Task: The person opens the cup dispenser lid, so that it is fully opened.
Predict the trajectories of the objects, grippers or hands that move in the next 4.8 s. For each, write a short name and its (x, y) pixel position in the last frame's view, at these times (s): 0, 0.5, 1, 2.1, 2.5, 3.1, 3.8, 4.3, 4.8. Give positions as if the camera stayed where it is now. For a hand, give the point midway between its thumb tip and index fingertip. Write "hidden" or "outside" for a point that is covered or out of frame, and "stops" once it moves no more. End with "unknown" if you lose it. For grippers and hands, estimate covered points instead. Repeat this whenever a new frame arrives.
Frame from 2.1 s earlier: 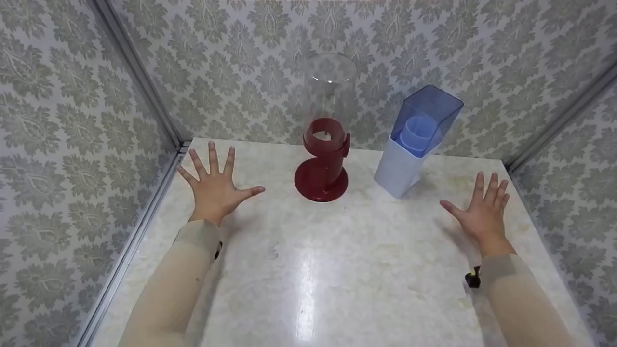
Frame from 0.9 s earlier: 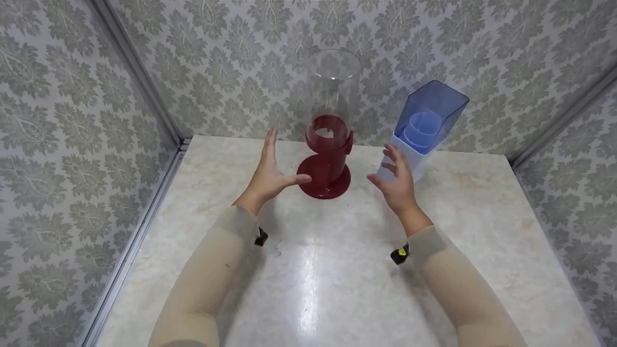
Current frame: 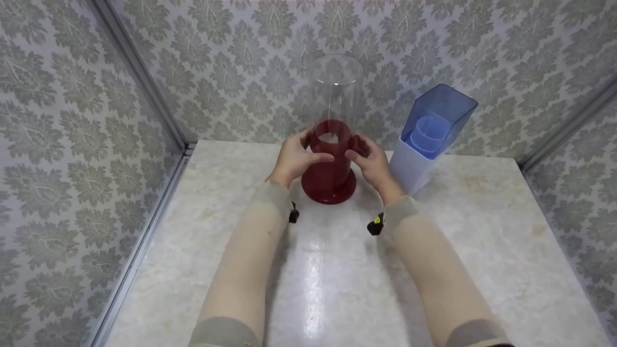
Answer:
red cup dispenser base: (330, 167) (330, 170) (331, 176) (330, 198) (329, 200) (331, 207) (336, 206) stops
clear cylindrical dispenser lid: (335, 96) (335, 99) (335, 106) (332, 128) (332, 129) (338, 135) (341, 136) stops
left hand: (325, 141) (323, 142) (322, 149) (316, 172) (315, 174) (319, 180) (319, 181) stops
right hand: (342, 141) (345, 144) (346, 151) (346, 174) (345, 177) (343, 198) (352, 167) (345, 174) (349, 179)

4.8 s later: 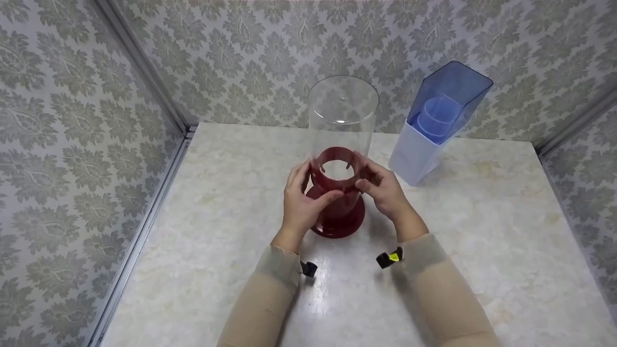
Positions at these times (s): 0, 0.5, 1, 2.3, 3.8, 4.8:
red cup dispenser base: (336, 197) (337, 199) (337, 201) (340, 200) (339, 198) (326, 206)
clear cylindrical dispenser lid: (341, 122) (348, 125) (348, 127) (350, 127) (350, 124) (343, 135)
left hand: (322, 170) (322, 170) (319, 168) (330, 178) (319, 174) (312, 179)
right hand: (350, 165) (352, 174) (358, 176) (353, 165) (357, 152) (336, 175)

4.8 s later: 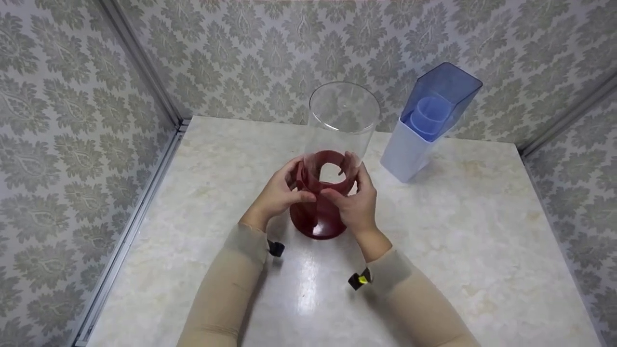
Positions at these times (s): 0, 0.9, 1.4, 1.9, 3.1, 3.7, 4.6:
clear cylindrical dispenser lid: (339, 130) (334, 133) (338, 134) (338, 134) (361, 100) (369, 87) (355, 119)
right hand: (332, 169) (333, 141) (333, 145) (331, 148) (354, 114) (358, 97) (346, 127)

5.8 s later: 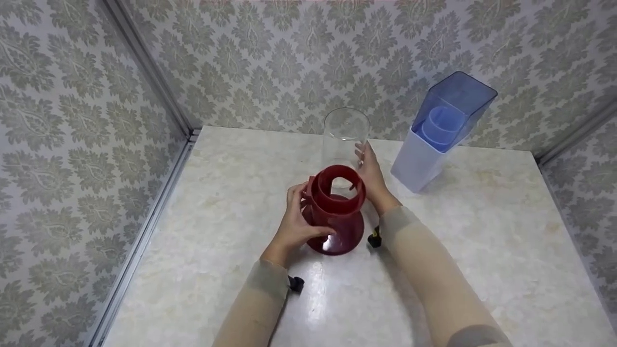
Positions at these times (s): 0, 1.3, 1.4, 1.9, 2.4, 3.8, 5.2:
pale blue square dispenser base: (418, 162) (418, 162) (418, 162) (418, 162) (418, 162) (418, 162) (431, 172)
left hand: (321, 203) (311, 198) (312, 197) (315, 198) (308, 190) (422, 84) (431, 102)
right hand: (351, 149) (349, 152) (351, 152) (349, 150) (350, 152) (489, 90) (462, 104)

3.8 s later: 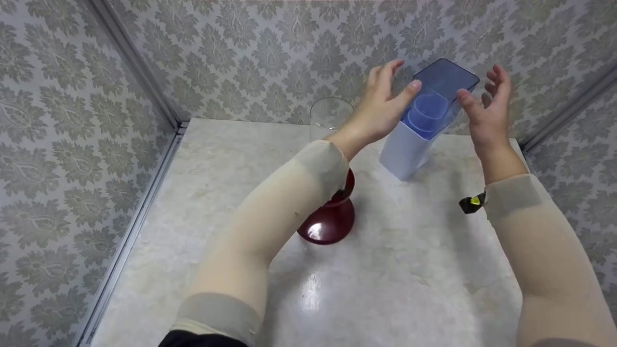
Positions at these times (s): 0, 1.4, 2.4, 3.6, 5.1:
translucent blue square dispenser lid: (440, 96) (441, 99) (443, 123) (444, 144) (446, 155)
pale blue square dispenser base: (406, 150) (415, 158) (418, 185) (418, 199) (420, 201)
left hand: (404, 71) (415, 90) (413, 121) (416, 159) (416, 175)
right hand: (470, 76) (446, 91) (448, 118) (459, 144) (458, 132)

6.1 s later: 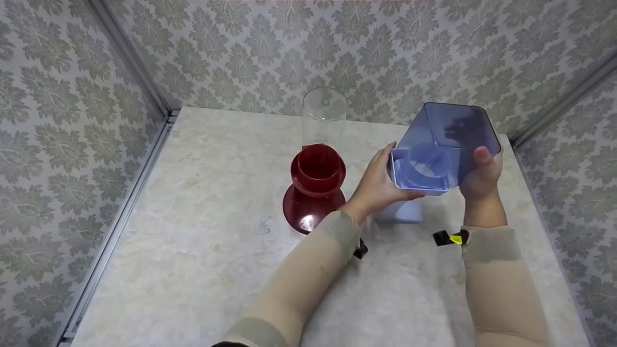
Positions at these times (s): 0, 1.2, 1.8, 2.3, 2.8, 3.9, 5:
translucent blue square dispenser lid: (449, 145) (477, 112) (450, 114) (425, 127) (404, 139) (397, 142) (396, 141)
left hand: (403, 165) (404, 171) (404, 172) (403, 173) (404, 173) (401, 175) (393, 179)
right hand: (463, 126) (497, 95) (467, 100) (438, 116) (416, 126) (409, 131) (410, 133)

